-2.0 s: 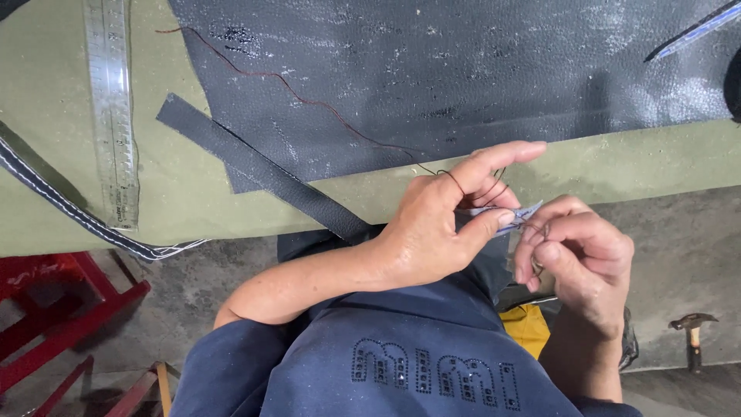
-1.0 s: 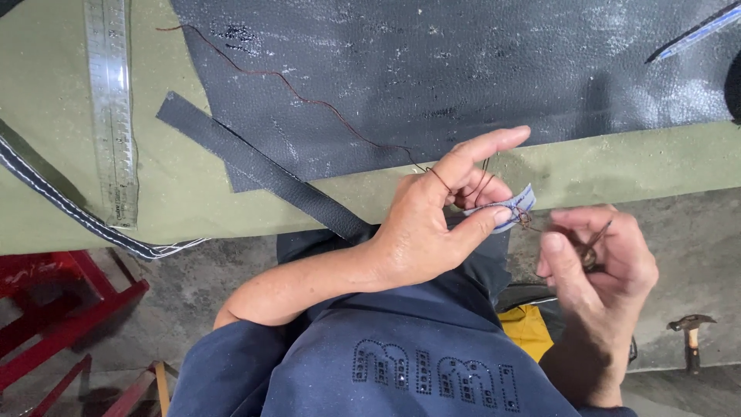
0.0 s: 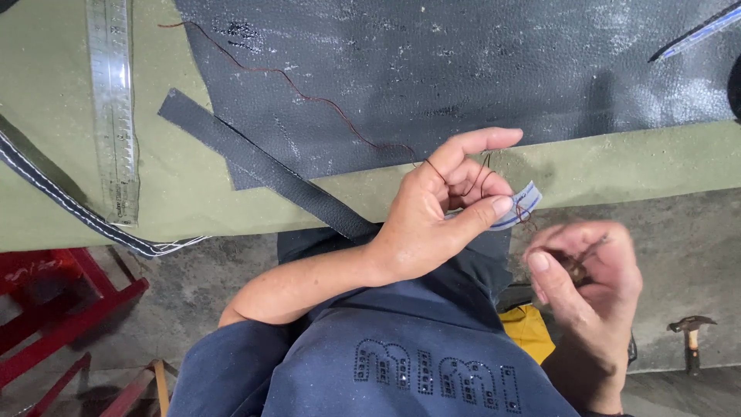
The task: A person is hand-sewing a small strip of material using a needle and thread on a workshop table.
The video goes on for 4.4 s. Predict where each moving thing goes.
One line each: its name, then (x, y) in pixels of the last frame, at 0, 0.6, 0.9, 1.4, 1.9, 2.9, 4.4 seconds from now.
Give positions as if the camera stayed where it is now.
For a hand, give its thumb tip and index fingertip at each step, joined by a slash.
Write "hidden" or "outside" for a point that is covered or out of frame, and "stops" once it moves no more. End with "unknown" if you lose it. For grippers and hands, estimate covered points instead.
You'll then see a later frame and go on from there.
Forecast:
black leather strip with blue-lined grey backing: (345, 222) (344, 225) (343, 225) (344, 224) (343, 223) (349, 223) (332, 205)
wooden-handled sewing awl: (575, 265) (562, 255) (567, 266) (569, 279) (601, 285) (549, 251) (536, 242)
left hand: (510, 204)/(514, 136) (514, 215)/(521, 150) (510, 218)/(518, 155) (509, 215)/(517, 153) (509, 218)/(519, 157) (506, 226)/(523, 165) (494, 216)/(528, 150)
right hand: (533, 256)/(563, 256) (511, 235)/(532, 227) (519, 249)/(525, 249) (518, 266)/(530, 271) (552, 281)/(563, 282) (535, 240)/(529, 220) (529, 239)/(520, 235)

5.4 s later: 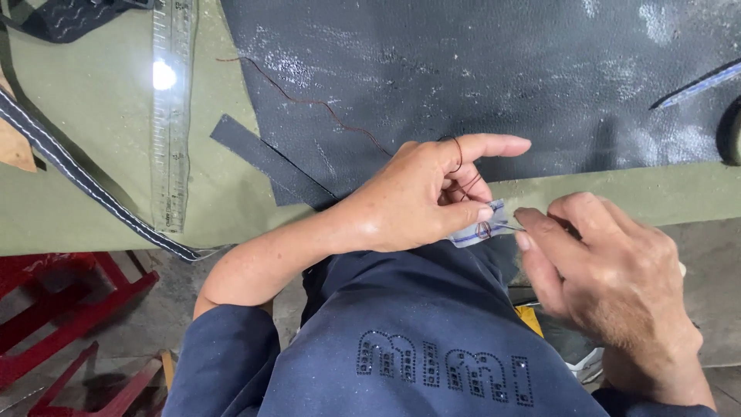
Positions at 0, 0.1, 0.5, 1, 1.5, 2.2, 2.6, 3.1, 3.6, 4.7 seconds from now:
black leather strip with blue-lined grey backing: (324, 200) (324, 197) (330, 191) (340, 205) (342, 223) (343, 236) (343, 247) (329, 239) (326, 229) (329, 226)
wooden-handled sewing awl: (533, 233) (533, 230) (526, 227) (529, 248) (530, 253) (536, 280) (529, 264) (529, 250) (545, 253) (544, 250)
long reddish-brown thread: (370, 138) (371, 134) (378, 131) (389, 146) (384, 158) (378, 169) (372, 165) (365, 159) stops
left hand: (485, 213)/(526, 148) (479, 206)/(525, 140) (487, 207)/(536, 142) (505, 233)/(552, 170) (500, 248)/(544, 187) (494, 258)/(514, 255) (513, 271)/(508, 270) (510, 245)/(510, 247) (495, 235)/(503, 235) (490, 233)/(489, 240)
right hand: (532, 227)/(523, 218) (530, 226)/(523, 215) (522, 220)/(520, 210) (521, 241)/(519, 241) (545, 246)/(527, 256) (552, 274)/(543, 268) (530, 261)/(537, 258) (531, 252)/(536, 243) (527, 240)/(538, 242) (552, 245)/(543, 249)

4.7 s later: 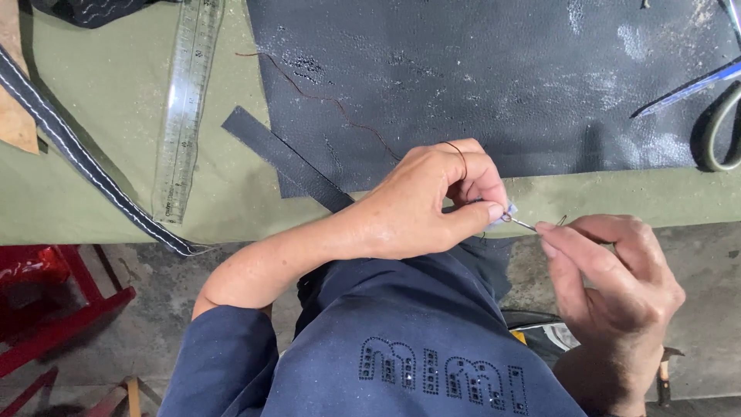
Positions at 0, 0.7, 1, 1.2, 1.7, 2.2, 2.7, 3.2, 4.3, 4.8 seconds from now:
black leather strip with blue-lined grey backing: (340, 203) (349, 201) (350, 201) (350, 202) (350, 202) (357, 207) (359, 206) (358, 205) (354, 208) (403, 242)
wooden-handled sewing awl: (544, 233) (541, 238) (540, 240) (540, 239) (561, 243) (549, 250) (552, 248) (550, 245) (678, 300) (689, 351)
long reddish-brown thread: (377, 137) (385, 135) (385, 135) (386, 135) (384, 135) (387, 135) (388, 135) (388, 135) (426, 143) (421, 133)
left hand: (495, 210)/(495, 216) (503, 217)/(500, 223) (501, 218)/(504, 229) (503, 220)/(505, 227) (507, 207)/(501, 215) (508, 202)/(502, 213) (513, 200)/(511, 210) (513, 192)/(498, 209) (490, 171)/(507, 170) (481, 172)/(503, 153)
right hand: (551, 229)/(544, 231) (541, 227)/(533, 230) (538, 230)/(536, 229) (538, 231)/(537, 228) (548, 231)/(547, 225) (531, 233)/(527, 220) (535, 230)/(528, 215) (532, 225)/(525, 211) outside/(731, 260) (682, 334)/(731, 341)

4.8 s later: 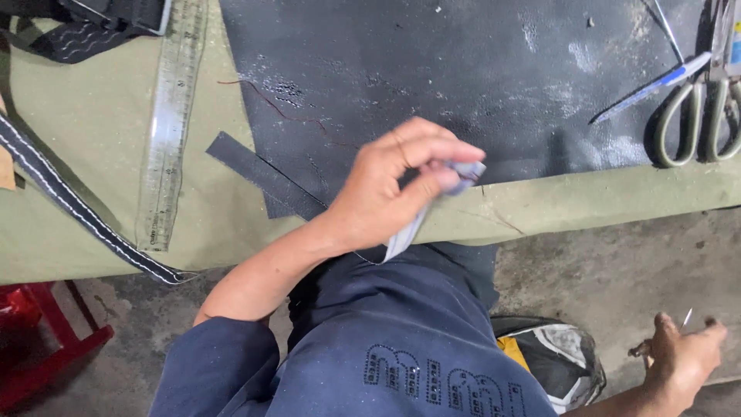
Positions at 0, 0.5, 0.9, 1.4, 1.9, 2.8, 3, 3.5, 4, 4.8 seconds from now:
black leather strip with blue-lined grey backing: (391, 249) (326, 228) (394, 261) (388, 253) (355, 235) (355, 233) (351, 230) (359, 227) (358, 223) (433, 170)
wooden-handled sewing awl: (671, 336) (526, 220) (531, 239) (535, 230) (526, 234) (544, 224) (556, 227) (537, 261) (566, 256) (615, 251)
long reddish-brown thread: (399, 145) (380, 157) (380, 157) (438, 163) (395, 149) (402, 153) (403, 154) (376, 209) (400, 216) (352, 142)
left hand: (459, 176)/(477, 157) (453, 232)/(482, 189) (425, 189)/(452, 179) (420, 174)/(419, 160) (486, 200)/(506, 157) (494, 214)/(487, 190) (485, 202)/(488, 187) (498, 258)/(497, 259) (470, 227)/(468, 205) (405, 179)/(410, 104)
right hand: (663, 320)/(708, 322) (491, 215)/(487, 210) (525, 194)/(522, 200) (543, 180)/(537, 183) (537, 181)/(531, 187) (524, 191)/(527, 200) (567, 188)/(568, 173) (519, 233)/(504, 236) (534, 242)/(519, 251) (569, 231)/(578, 237)

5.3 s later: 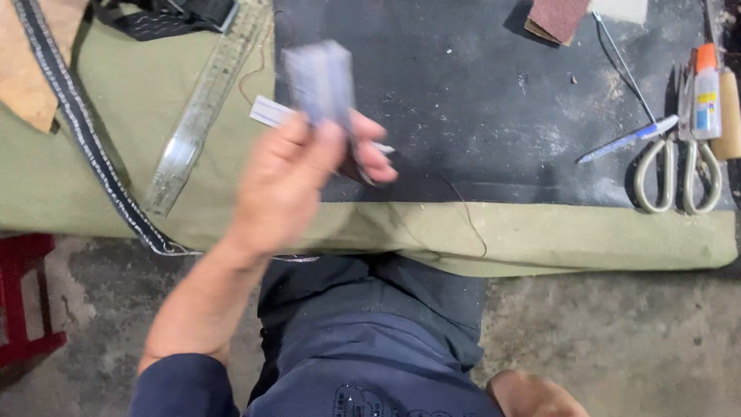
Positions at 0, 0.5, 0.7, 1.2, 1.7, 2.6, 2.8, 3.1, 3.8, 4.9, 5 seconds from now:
black leather strip with blue-lined grey backing: (330, 104) (53, 224) (185, 191) (316, 159) (344, 150) (359, 158) (358, 159) (357, 158) (365, 159) (363, 166) (361, 169)
wooden-handled sewing awl: (555, 278) (518, 309) (502, 322) (509, 205) (516, 205) (503, 244) (506, 247) (506, 247) (516, 242) (513, 244) (510, 249)
long reddish-brown thread: (399, 220) (230, 139) (229, 122) (244, 124) stops
left hand: (340, 133)/(376, 134) (297, 104)/(329, 109) (388, 120)/(401, 128) (458, 157)/(460, 172) (464, 161)/(468, 171) (465, 192)/(456, 204) (467, 191)/(459, 202) (475, 214)/(480, 217) (473, 211)/(492, 182) (482, 216)/(503, 172) (484, 216)/(502, 172)

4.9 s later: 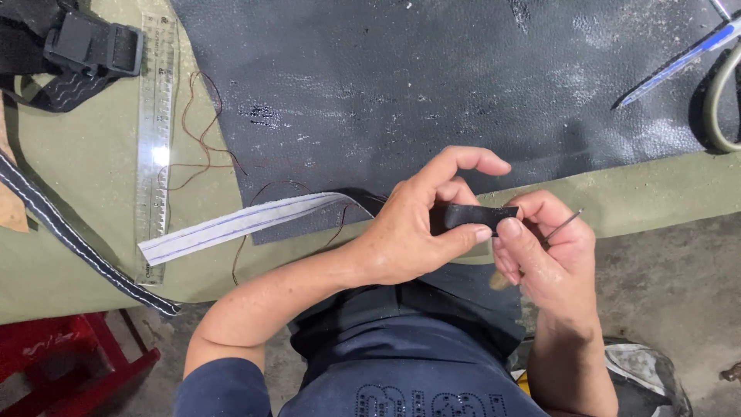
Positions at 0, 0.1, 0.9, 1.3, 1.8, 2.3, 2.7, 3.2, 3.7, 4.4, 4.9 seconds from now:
black leather strip with blue-lined grey backing: (330, 199) (330, 200) (329, 202) (328, 204) (330, 200) (329, 223) (370, 205) (320, 229) (347, 171) (338, 152) (336, 154)
wooden-handled sewing awl: (533, 250) (531, 252) (528, 250) (527, 253) (527, 250) (536, 248) (532, 255) (532, 236) (554, 233) (539, 217) (540, 229)
left hand: (483, 233)/(501, 173) (485, 234)/(499, 174) (482, 224)/(484, 175) (484, 217)/(482, 168) (489, 218)/(486, 164) (446, 225)/(462, 159) (399, 204)/(414, 174) (447, 187)/(467, 157) (465, 168)/(484, 151) (485, 176)/(488, 180) (483, 186)/(500, 167)
right hand: (507, 217)/(510, 230) (513, 209)/(510, 228) (520, 212)/(515, 217) (521, 213)/(513, 222) (515, 209)/(514, 213) (537, 197)/(540, 205) (521, 203)/(513, 191) (506, 192)/(499, 183) (561, 192)/(542, 167) (508, 192)/(511, 195) (508, 199)/(513, 205)

